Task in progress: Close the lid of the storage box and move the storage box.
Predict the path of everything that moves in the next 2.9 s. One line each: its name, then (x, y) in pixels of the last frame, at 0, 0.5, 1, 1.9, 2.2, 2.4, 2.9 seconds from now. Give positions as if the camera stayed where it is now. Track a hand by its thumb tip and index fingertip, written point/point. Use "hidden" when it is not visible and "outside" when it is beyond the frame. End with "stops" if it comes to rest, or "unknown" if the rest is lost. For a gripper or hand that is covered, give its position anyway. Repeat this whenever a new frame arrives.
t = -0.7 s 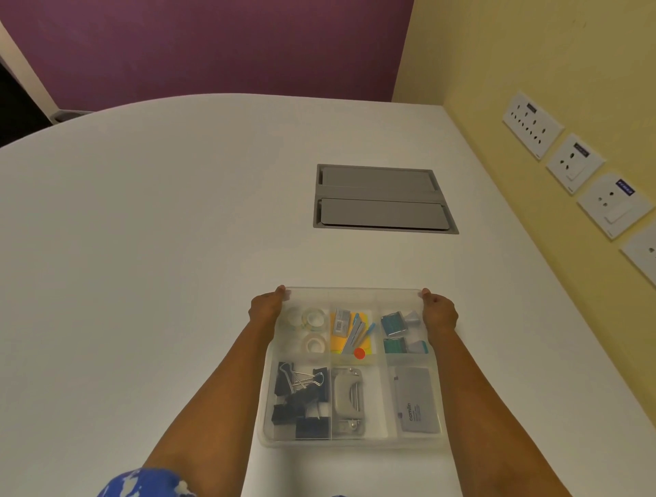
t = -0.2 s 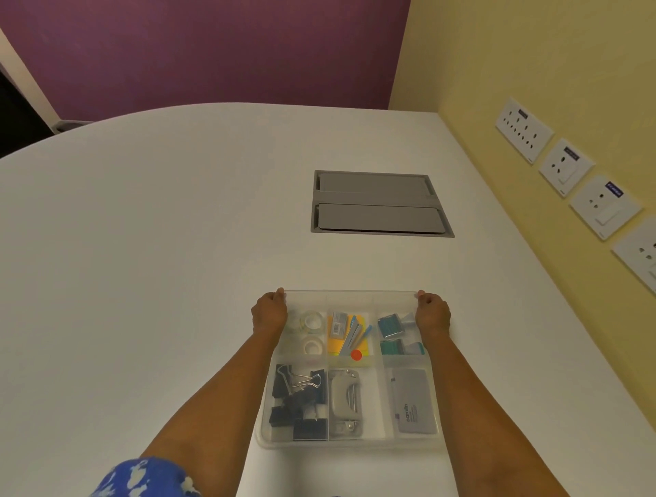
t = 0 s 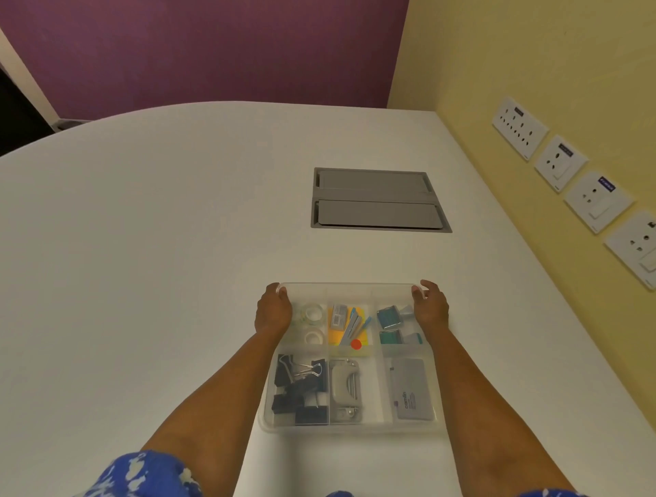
left hand: (279, 290)/(275, 287) (271, 336)/(271, 338) (263, 403)/(264, 402) (284, 388)/(261, 364) (303, 355)/(288, 329) (313, 332)/(297, 305) (321, 305)/(310, 279)
right hand: (417, 289)/(422, 285) (432, 334)/(433, 332) (450, 397)/(442, 394) (433, 389)/(451, 366) (404, 353)/(418, 328) (393, 329)/(406, 303) (380, 305)/(386, 282)

